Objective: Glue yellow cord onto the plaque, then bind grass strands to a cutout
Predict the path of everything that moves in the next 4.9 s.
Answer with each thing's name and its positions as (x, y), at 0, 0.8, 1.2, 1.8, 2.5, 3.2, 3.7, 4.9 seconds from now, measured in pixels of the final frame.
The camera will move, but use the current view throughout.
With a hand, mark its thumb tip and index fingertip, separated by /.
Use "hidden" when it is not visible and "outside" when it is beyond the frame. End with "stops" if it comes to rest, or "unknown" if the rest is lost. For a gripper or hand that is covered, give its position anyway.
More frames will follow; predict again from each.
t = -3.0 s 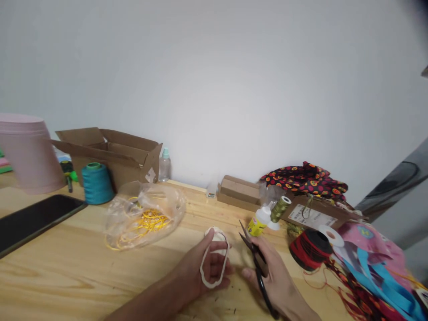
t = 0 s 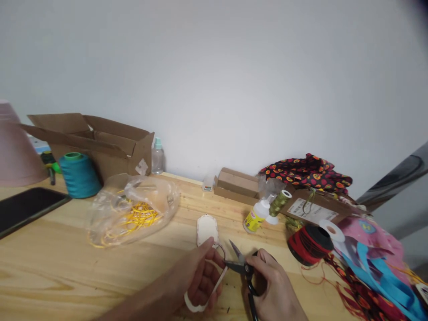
black-handled scissors: (247, 271) (247, 270) (246, 271) (251, 268) (271, 266) (268, 263) (266, 267) (244, 266)
thin oval wooden cutout frame: (206, 277) (202, 278) (202, 280) (204, 280) (232, 258) (238, 262) (237, 260) (227, 275)
left hand: (212, 229)/(225, 267) (210, 229)/(222, 268) (210, 231)/(222, 271) (208, 230)/(223, 279) (231, 262)/(230, 252) (230, 253)/(229, 248) (224, 247)/(229, 246) unknown
right hand: (254, 283)/(240, 271) (254, 283)/(241, 271) (254, 284)/(240, 271) (249, 275)/(243, 264) (251, 262)/(250, 251) (252, 266)/(253, 255) (252, 267)/(252, 255) (234, 266)/(233, 253)

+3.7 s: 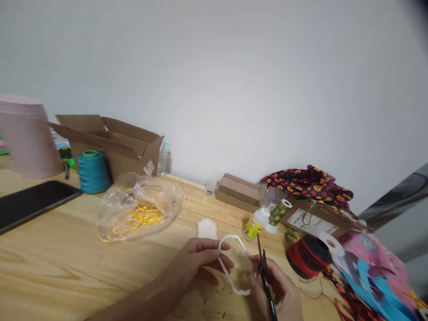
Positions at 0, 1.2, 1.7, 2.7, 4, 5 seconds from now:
black-handled scissors: (264, 274) (243, 271) (247, 264) (244, 270) (242, 270) (240, 273)
thin oval wooden cutout frame: (236, 265) (225, 279) (209, 269) (201, 271) (200, 272) (199, 285)
right hand: (250, 272)/(250, 261) (232, 270)/(232, 257) (243, 269)/(244, 256) (240, 273)/(236, 265) (242, 273)/(235, 264) (244, 278)/(234, 267)

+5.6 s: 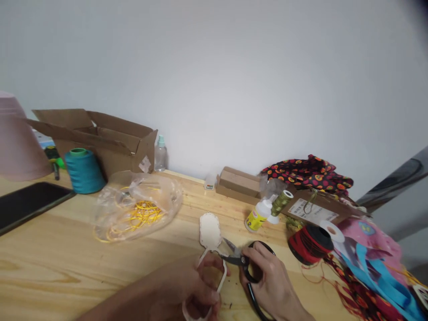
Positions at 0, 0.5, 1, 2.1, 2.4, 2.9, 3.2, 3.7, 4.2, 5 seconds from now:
black-handled scissors: (244, 262) (242, 268) (246, 268) (247, 269) (260, 262) (261, 268) (264, 259) (254, 256) (255, 257) (246, 264)
thin oval wooden cutout frame: (205, 283) (204, 288) (202, 294) (195, 292) (191, 284) (225, 288) (234, 244) (223, 247) (213, 250) (211, 250)
left hand: (214, 308)/(227, 275) (215, 316)/(228, 283) outside/(232, 294) outside/(225, 303) (200, 305)/(220, 283) (247, 285)/(256, 290) outside/(239, 238) (228, 273)/(234, 238) (220, 275)/(225, 231) (220, 274)/(225, 233)
right hand: (250, 270)/(239, 259) (251, 275)/(238, 262) (253, 275)/(240, 261) (255, 274)/(241, 262) (249, 267)/(245, 253) (244, 269)/(241, 256) (246, 264)/(248, 250) (234, 271)/(235, 253) (231, 263)/(239, 249) (234, 264)/(235, 248)

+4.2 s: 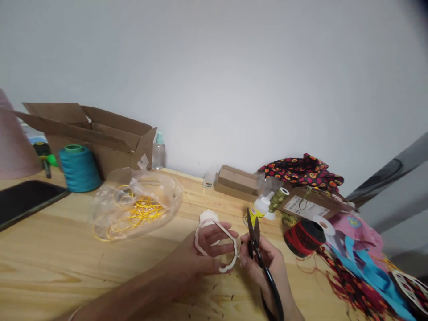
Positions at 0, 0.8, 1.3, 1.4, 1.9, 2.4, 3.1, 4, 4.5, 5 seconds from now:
black-handled scissors: (257, 251) (248, 258) (267, 269) (278, 256) (304, 249) (359, 279) (248, 251) (252, 255) (262, 249) (304, 269)
thin oval wooden cutout frame: (216, 246) (214, 246) (219, 251) (218, 256) (213, 249) (215, 250) (210, 240) (211, 247) (215, 269) (210, 256)
left hand: (225, 268)/(228, 228) (225, 268)/(228, 230) (222, 276)/(231, 235) (222, 281)/(232, 238) (220, 269)/(227, 232) (220, 273)/(230, 234) (221, 259)/(221, 224) (224, 268)/(231, 245) (220, 299)/(231, 270) (218, 279)/(226, 251)
right hand: (234, 258)/(241, 245) (236, 259)/(237, 244) (250, 257)/(252, 249) (256, 249)/(262, 243) (281, 246)/(285, 237) (325, 263)/(328, 253) (249, 256)/(243, 244) (257, 257)/(247, 245) (258, 251)/(256, 242) (313, 270)/(294, 253)

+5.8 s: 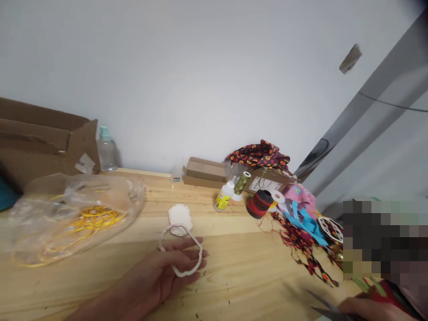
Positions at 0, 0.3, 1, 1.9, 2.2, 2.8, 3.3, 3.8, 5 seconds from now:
black-handled scissors: hidden hidden (214, 242) (215, 246) (221, 233) (219, 241) (207, 249) (223, 242) (214, 239)
thin oval wooden cutout frame: (181, 251) (180, 255) (174, 241) (174, 240) (177, 246) (174, 236) (176, 237) (175, 234) (174, 231)
left hand: (196, 263)/(202, 241) (201, 262)/(203, 248) (195, 247)/(197, 254) (197, 254)/(198, 250) (199, 259)/(198, 249) (197, 244)/(193, 236) (199, 250)/(195, 249) (199, 244)/(192, 245) (198, 239)/(193, 242)

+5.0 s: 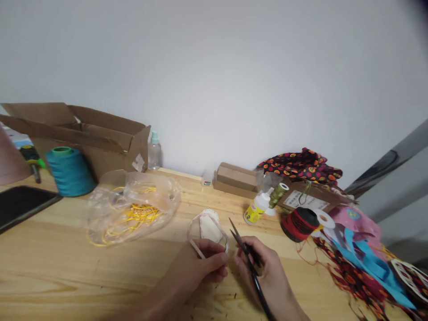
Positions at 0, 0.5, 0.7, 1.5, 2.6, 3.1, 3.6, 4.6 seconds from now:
black-handled scissors: (247, 257) (244, 257) (242, 255) (248, 253) (240, 249) (242, 251) (241, 248) (242, 253)
thin oval wooden cutout frame: (207, 238) (197, 229) (197, 232) (198, 230) (201, 233) (204, 235) (203, 232) (205, 241)
left hand: (233, 254)/(226, 255) (219, 242)/(219, 240) (219, 240)/(219, 239) (220, 240)/(218, 238) (225, 244)/(224, 245) (228, 247)/(225, 247) (228, 246)/(227, 250) (228, 257)/(225, 258)
right hand: (238, 260)/(236, 251) (243, 259)/(240, 248) (246, 261)/(239, 246) (236, 267)/(236, 244) (240, 259)/(236, 247) (242, 256)/(239, 246) (243, 256)/(238, 242) (244, 256)/(240, 249)

